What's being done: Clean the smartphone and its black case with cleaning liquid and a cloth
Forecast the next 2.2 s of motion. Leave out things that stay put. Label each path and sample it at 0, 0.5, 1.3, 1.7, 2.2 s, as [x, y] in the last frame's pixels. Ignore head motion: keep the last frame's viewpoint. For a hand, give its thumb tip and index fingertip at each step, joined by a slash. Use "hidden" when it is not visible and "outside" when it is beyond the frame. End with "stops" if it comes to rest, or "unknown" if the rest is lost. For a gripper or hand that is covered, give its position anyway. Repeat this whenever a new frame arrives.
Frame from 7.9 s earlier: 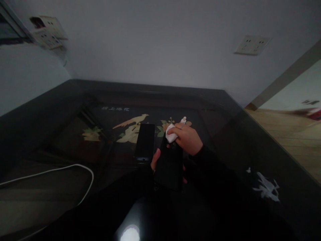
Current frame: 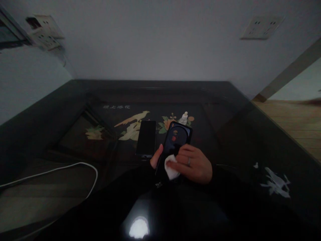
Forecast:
black phone case: [174, 150] [174, 149] [175, 153] [176, 155] [176, 157]
white cleaning cloth: [172, 167] [173, 170] [180, 146] [185, 129] [181, 131]
left hand: [168, 150]/[181, 154] [162, 142]/[180, 145] unknown
right hand: [173, 165]/[169, 164] [175, 165]/[170, 166] [181, 148]/[175, 148] [186, 132]/[181, 131] [183, 133]/[178, 132]

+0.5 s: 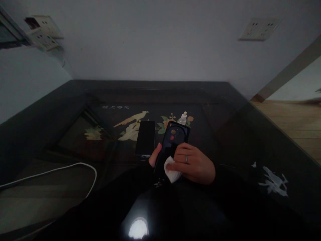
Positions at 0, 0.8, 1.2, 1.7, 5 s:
black phone case: [173, 149] [174, 153] [174, 155] [175, 157] hidden
white cleaning cloth: [172, 169] [179, 146] [184, 129] [180, 131] [173, 137]
right hand: [174, 165]/[169, 166] [180, 148]/[174, 148] [185, 132]/[180, 131] [182, 133]/[177, 132] [174, 139]/[170, 138]

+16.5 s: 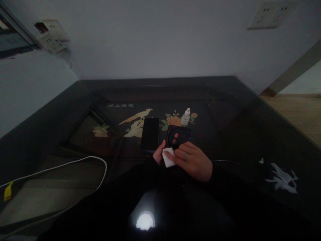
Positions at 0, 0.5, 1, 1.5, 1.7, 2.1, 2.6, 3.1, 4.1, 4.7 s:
black phone case: [176, 149] [176, 151] [174, 154] [176, 155] [177, 156] [178, 158] [183, 158] [183, 164] [178, 159] [177, 159]
white cleaning cloth: [169, 157] [179, 184] [202, 155] [192, 158] [199, 148] [199, 140] [191, 135] [179, 141] [191, 118] [184, 131]
right hand: [170, 167]/[165, 165] [186, 176]/[181, 176] [202, 163]/[190, 159] [198, 158]/[187, 154] [205, 150]/[192, 144] [207, 143]/[193, 135] [196, 136]/[184, 139] [188, 138]/[181, 145] [197, 124]/[186, 125] [194, 134]/[180, 133]

